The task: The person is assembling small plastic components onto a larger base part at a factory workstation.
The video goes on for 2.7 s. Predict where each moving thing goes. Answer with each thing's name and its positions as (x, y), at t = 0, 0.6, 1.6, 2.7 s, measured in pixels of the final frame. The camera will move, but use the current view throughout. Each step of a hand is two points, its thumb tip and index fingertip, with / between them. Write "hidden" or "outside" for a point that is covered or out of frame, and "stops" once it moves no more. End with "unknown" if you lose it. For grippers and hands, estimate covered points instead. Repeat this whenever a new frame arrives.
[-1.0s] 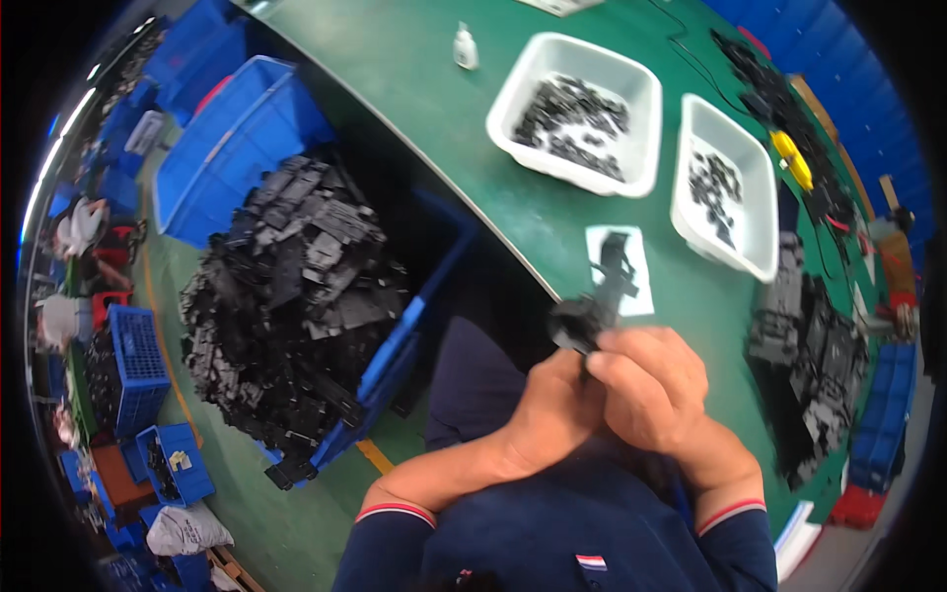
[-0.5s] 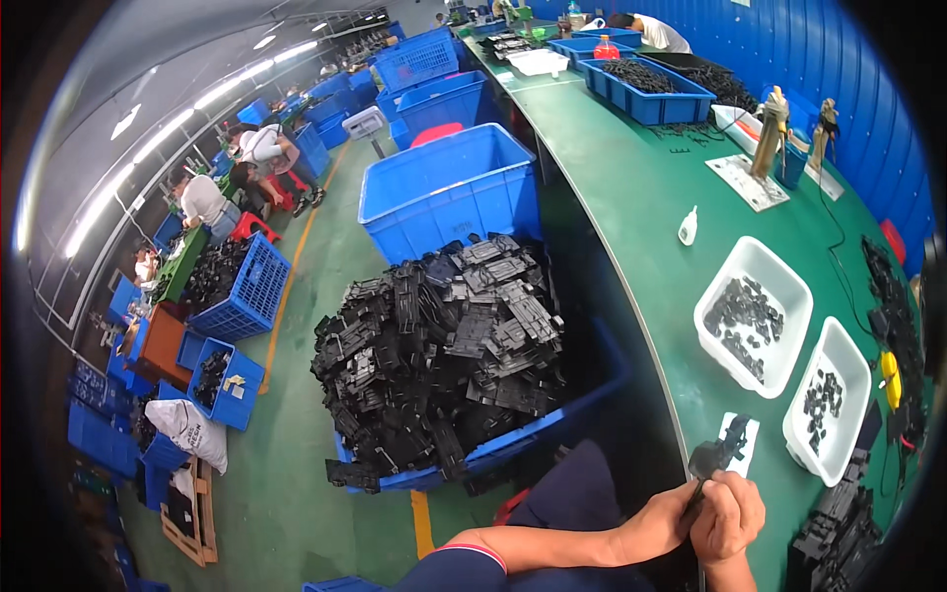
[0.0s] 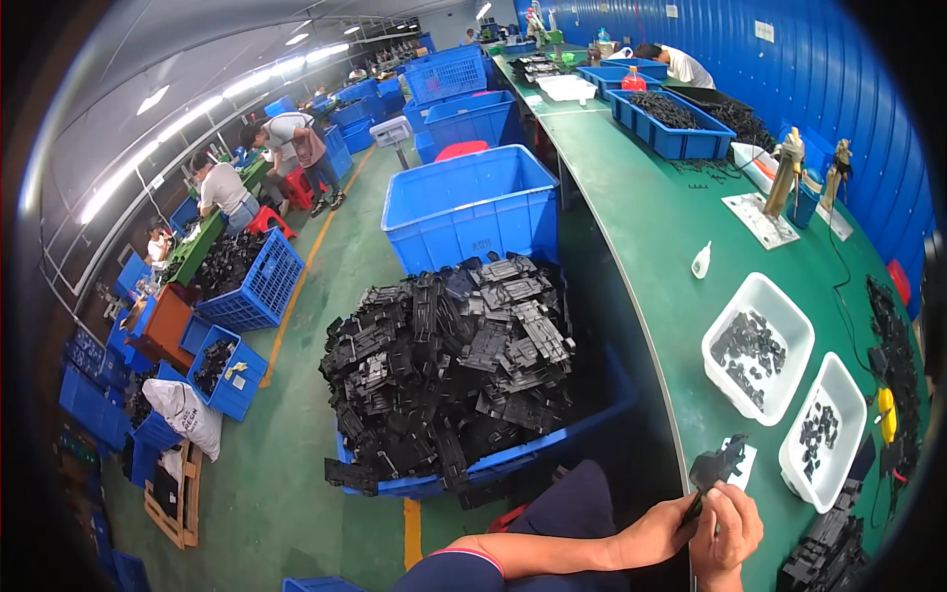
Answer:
left hand: (698, 523)/(710, 506) (726, 497)/(738, 494) (698, 497)/(702, 491) (589, 440)/(588, 435)
right hand: (710, 503)/(718, 493) (690, 525)/(737, 483) unknown

